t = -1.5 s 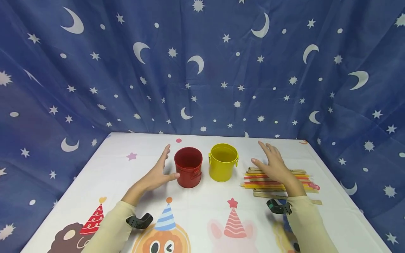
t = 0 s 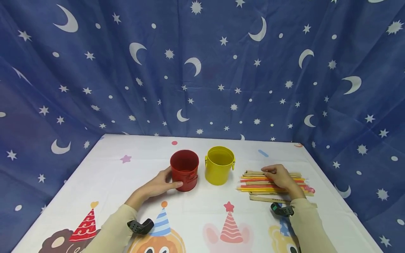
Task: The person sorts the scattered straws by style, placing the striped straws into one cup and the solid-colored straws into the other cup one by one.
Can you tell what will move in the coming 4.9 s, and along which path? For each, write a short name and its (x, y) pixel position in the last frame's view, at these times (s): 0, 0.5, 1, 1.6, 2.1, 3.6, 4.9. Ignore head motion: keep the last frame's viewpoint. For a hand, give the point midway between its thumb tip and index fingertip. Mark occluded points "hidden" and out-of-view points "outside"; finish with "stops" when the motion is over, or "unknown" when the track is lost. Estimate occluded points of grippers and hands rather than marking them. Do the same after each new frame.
brown paper-wrapped straw: (273, 173) (273, 175) (277, 168) (276, 162) (279, 147) (265, 134) (196, 151)
right hand: (262, 172) (263, 175) (267, 167) (268, 159) (276, 147) (268, 131) (194, 150)

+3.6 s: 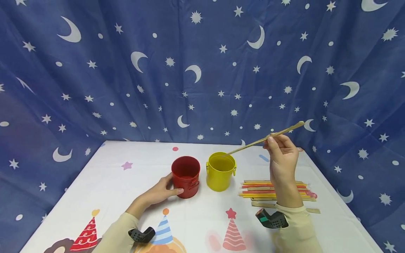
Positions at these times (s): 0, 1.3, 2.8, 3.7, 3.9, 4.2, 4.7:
brown paper-wrapped straw: (266, 138) (197, 156) stops
right hand: (268, 136) (195, 156) (236, 156) (258, 167) (258, 173) (261, 176) (266, 178)

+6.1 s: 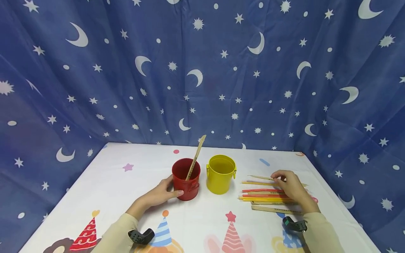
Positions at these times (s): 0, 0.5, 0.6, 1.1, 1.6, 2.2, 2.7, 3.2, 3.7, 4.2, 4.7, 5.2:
brown paper-wrapped straw: (278, 181) (279, 178) (280, 175) (281, 158) (265, 146) (233, 141) (218, 150) (209, 154) (198, 158) stops
right hand: (272, 180) (272, 174) (273, 170) (280, 151) (265, 140) (233, 141) (223, 147) (211, 151) (213, 149) (231, 157) (254, 169) (262, 181)

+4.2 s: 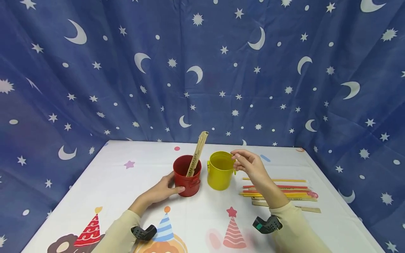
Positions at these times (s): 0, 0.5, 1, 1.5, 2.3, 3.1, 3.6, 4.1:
brown paper-wrapped straw: (280, 190) (280, 190) (280, 190) (280, 190) (278, 190) (279, 189) (279, 187) (278, 179)
right hand: (232, 154) (255, 165) (262, 177) (267, 189) (269, 189) (269, 188) (269, 187) (270, 179)

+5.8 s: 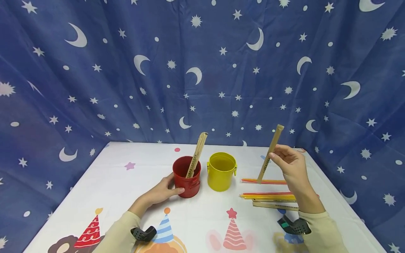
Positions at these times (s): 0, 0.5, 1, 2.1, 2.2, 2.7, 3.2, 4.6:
brown paper-wrapped straw: (270, 153) (256, 152) (242, 155) (212, 160) (211, 161) (206, 162) stops
right hand: (269, 151) (257, 149) (246, 152) (212, 160) (211, 161) (209, 161) (212, 156) (240, 157)

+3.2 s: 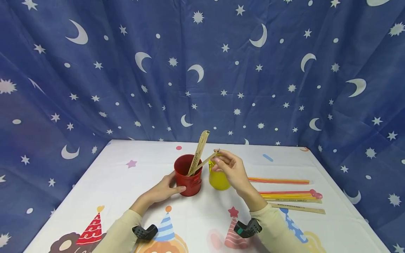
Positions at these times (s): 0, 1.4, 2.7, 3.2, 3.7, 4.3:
right hand: (214, 155) (242, 156) (271, 190) (275, 199) stops

